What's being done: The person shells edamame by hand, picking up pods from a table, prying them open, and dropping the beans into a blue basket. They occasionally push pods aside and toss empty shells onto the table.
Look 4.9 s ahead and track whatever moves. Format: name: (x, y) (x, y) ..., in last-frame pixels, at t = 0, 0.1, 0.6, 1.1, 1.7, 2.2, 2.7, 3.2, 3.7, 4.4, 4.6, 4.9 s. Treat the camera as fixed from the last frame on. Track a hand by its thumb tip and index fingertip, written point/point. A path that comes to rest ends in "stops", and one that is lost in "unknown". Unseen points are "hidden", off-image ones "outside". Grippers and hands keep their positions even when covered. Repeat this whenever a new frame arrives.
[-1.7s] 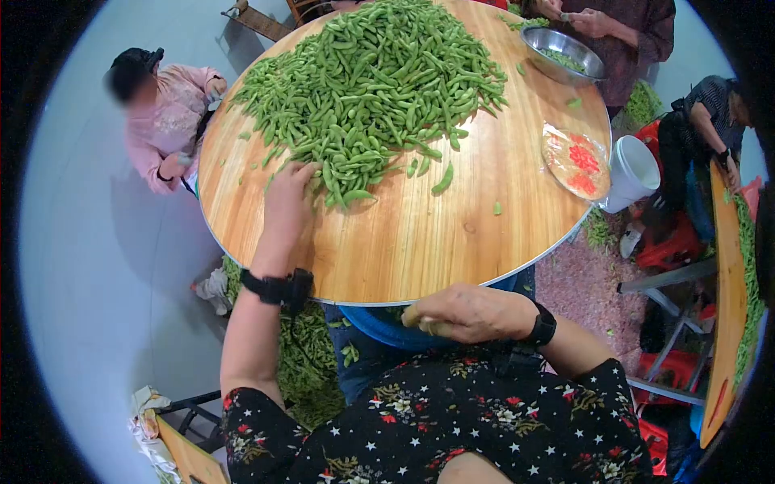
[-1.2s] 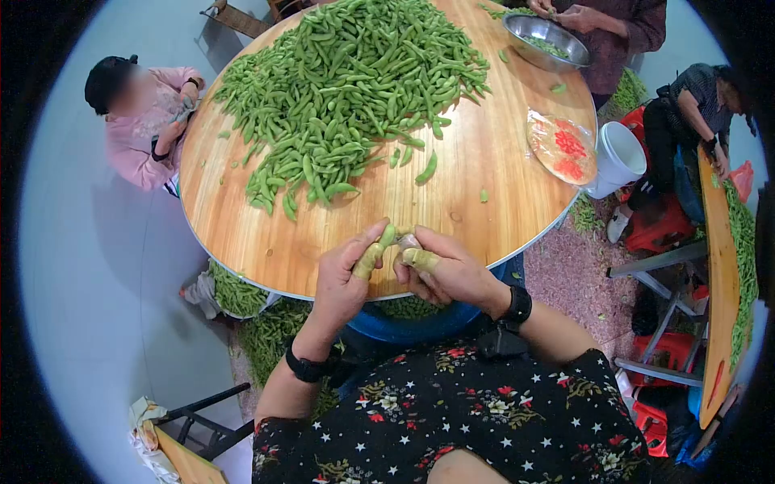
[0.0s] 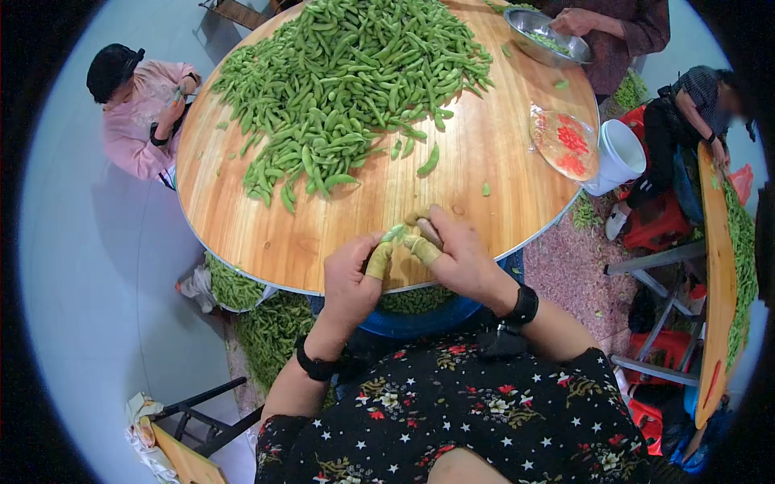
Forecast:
small knife: (427, 230) (424, 230) (423, 228) (431, 228) (423, 221) (429, 219) (408, 225) (406, 227) (404, 229) (412, 240) (411, 242) (427, 270)
green edamame pod: (394, 234) (399, 239) (397, 241) (397, 219) (403, 221) (390, 218) (384, 241) hidden hidden hidden hidden hidden
green edamame pod: hidden hidden hidden hidden hidden hidden hidden hidden (361, 201) (394, 218) (396, 221) (398, 239)
left hand: (385, 248)/(388, 237) (392, 248)/(394, 235) (393, 249)/(399, 241) (383, 238)/(388, 212) (383, 253)/(391, 209) (373, 225)/(376, 219) (376, 246)/(376, 246) (293, 182)/(300, 162) (356, 213)/(358, 197) (376, 247)/(386, 213) (374, 251)/(387, 217) (378, 256)/(394, 232)
right hand: (414, 239)/(424, 231) (412, 241)/(422, 232) (413, 240)/(412, 237) (407, 224)/(406, 227) (400, 230)/(402, 230) (403, 218)/(417, 215) (383, 240)/(387, 242) (415, 321)/(411, 314) (400, 238)/(390, 245) (406, 238)/(393, 233) (407, 241)/(396, 239) (409, 246)/(395, 245)

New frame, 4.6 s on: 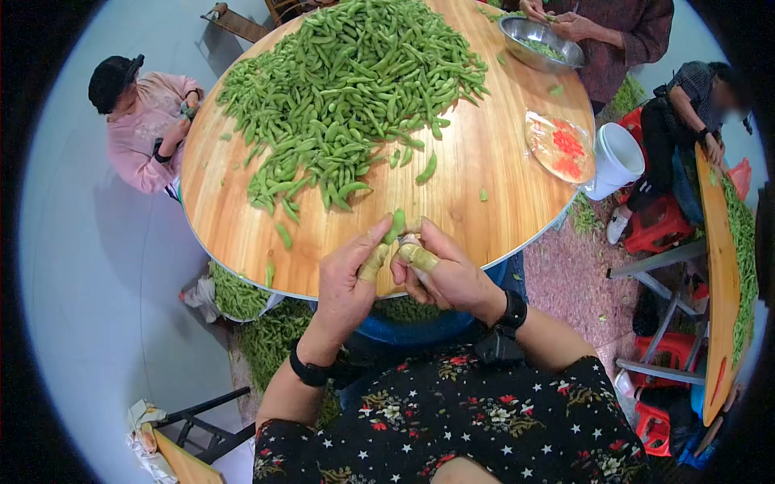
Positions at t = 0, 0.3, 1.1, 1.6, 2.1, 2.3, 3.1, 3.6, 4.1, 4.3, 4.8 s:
small knife: (409, 246) (426, 273) (417, 231) (406, 219) (422, 214) (425, 258) (422, 267) (414, 257) (406, 247) (404, 246) (418, 249)
green edamame pod: (395, 226) (397, 244) (392, 228) (397, 232) (398, 229) (394, 232) (349, 236) hidden hidden hidden hidden
green edamame pod: (269, 273) (269, 273) (269, 273) (269, 273) (269, 273) (269, 273) (269, 273) (303, 257) (344, 237) (380, 243) (399, 260)
left hand: (374, 255)/(385, 222) (377, 260)/(393, 238) (374, 239)/(377, 231) (389, 254)/(394, 228) (382, 243)/(395, 220) (382, 242)/(389, 222) (349, 242)/(360, 229) (244, 333)/(245, 316) (335, 250)/(339, 234) (377, 255)/(377, 238) (388, 274)/(392, 262)
right hand: (405, 245)/(395, 244) (407, 250)/(394, 249) (398, 238)/(403, 234) (405, 232)/(408, 221) (422, 223)/(420, 208) (424, 261)/(425, 249) (421, 282)/(404, 276) (400, 304)/(389, 296) (405, 249)/(396, 241) (399, 253)/(388, 246) (420, 271)/(415, 255)

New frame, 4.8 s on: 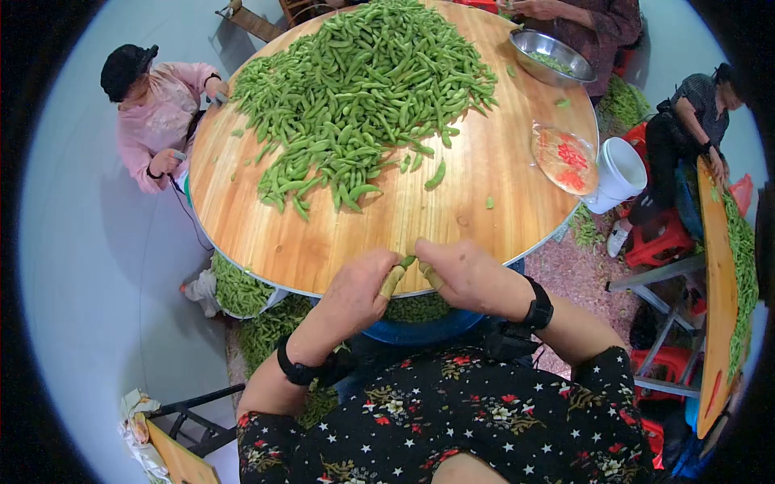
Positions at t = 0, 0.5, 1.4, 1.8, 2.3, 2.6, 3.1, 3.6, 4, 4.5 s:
small knife: (426, 251) (439, 254) (441, 258) (430, 254) (431, 258) (431, 251) (431, 241) (432, 247) (432, 251) (433, 256)
green edamame pod: (407, 261) (412, 248) (407, 243) (414, 250) (415, 255) (416, 259) (406, 274) (395, 289) hidden hidden
left hand: (396, 273)/(400, 262) (392, 261)/(404, 245) (402, 250)/(405, 238) (403, 257)/(405, 247) (407, 263)/(405, 255) (403, 268)/(409, 258) (404, 256)/(407, 243) (379, 301)/(382, 285) (300, 234)/(303, 216) (327, 180)/(324, 167)
right hand: (427, 272)/(423, 257) (420, 241)/(417, 251) (438, 270)/(438, 256) (427, 266)/(432, 254) (431, 269)/(432, 256) (428, 264)/(430, 257) (416, 245)/(415, 245) (420, 297)/(415, 284) (430, 320)/(431, 311) (436, 266)/(416, 254)

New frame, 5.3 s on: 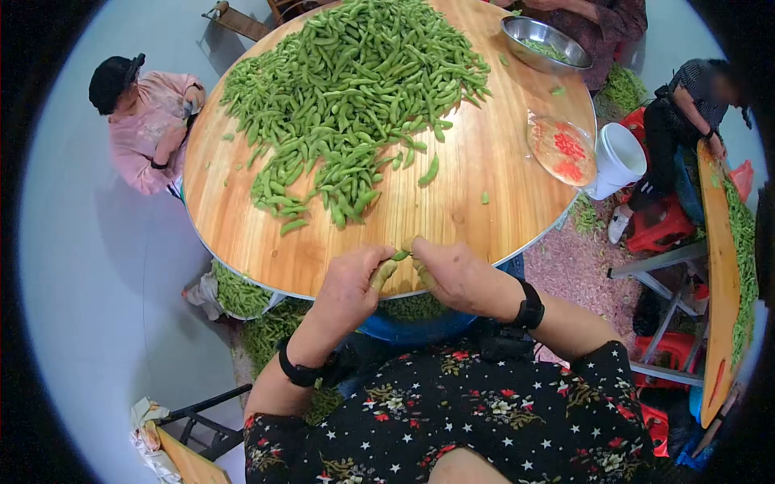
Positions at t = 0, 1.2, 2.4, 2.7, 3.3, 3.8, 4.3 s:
small knife: hidden hidden (436, 229) (418, 239) (426, 258) (425, 263) (429, 225)
green edamame pod: hidden hidden (390, 222) (396, 227) (407, 245) (406, 241) (403, 230)
left hand: (387, 267)/(390, 254) (339, 307)/(341, 296) (379, 244)/(381, 225) (388, 254)/(390, 225) (395, 269)/(403, 236) (399, 259)/(403, 244) (391, 247)/(395, 233)
right hand: (418, 267)/(422, 262) (440, 294)/(434, 286) (434, 228)/(423, 216) (412, 242)/(400, 238) (417, 250)/(406, 252) (415, 249)/(411, 259) (415, 241)/(422, 230)

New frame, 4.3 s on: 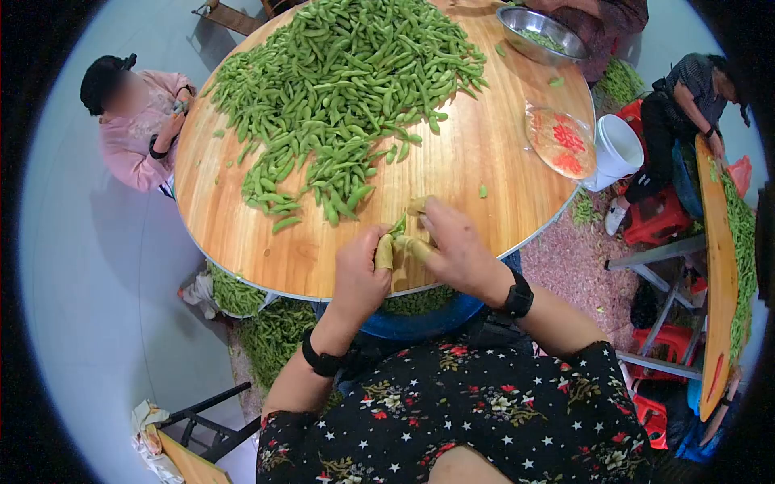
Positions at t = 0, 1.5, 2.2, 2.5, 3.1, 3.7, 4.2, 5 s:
small knife: (425, 221) (440, 230) hidden hidden hidden hidden (441, 316) (423, 261)
green edamame pod: (398, 226) (408, 244) hidden hidden hidden hidden (412, 338) hidden
left hand: (386, 244)/(390, 230) (394, 254)/(393, 234) (334, 340)/(337, 327) (375, 349)/(384, 340) (387, 367)/(402, 355) (372, 369)/(383, 360) (401, 338)/(398, 326) (323, 347)/(317, 325)
right hand: (411, 239)/(418, 226) (408, 250)/(417, 233) (456, 320)/(455, 319) (441, 326)/(439, 318) (398, 295)/(396, 284) (424, 303)/(425, 299) (420, 347)/(417, 335) (421, 315)/(415, 308)

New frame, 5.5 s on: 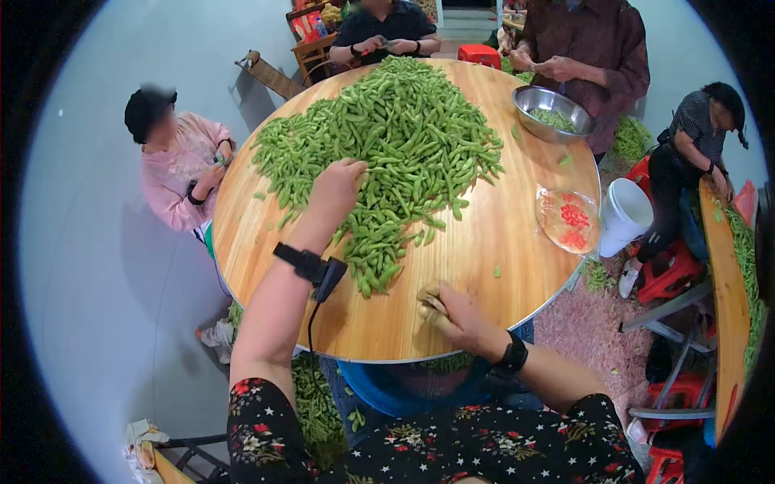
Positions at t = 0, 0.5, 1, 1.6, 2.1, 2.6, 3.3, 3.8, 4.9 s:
small knife: (436, 304) (442, 281) (422, 295) (425, 321) (442, 338) (442, 336) (434, 301) stops
green edamame pod: hidden (389, 233) (404, 286) (408, 309) (412, 308) (413, 310) (415, 298) hidden (419, 295)
left hand: (362, 178)/(365, 165) (372, 245)/(375, 229) (391, 307)/(398, 277) (395, 326)/(401, 287) (397, 319)/(409, 297) (398, 318)/(414, 299) (401, 309)/(406, 296) (415, 325)/(418, 303) (404, 322)/(411, 289)
right hand: (423, 310)/(423, 297) (434, 289)/(424, 284) (419, 296)/(409, 294) (417, 314)/(410, 312) (421, 306)/(413, 308) (426, 312)/(414, 317) (421, 305)/(422, 303) (428, 310)/(425, 299) (422, 311)/(434, 302)

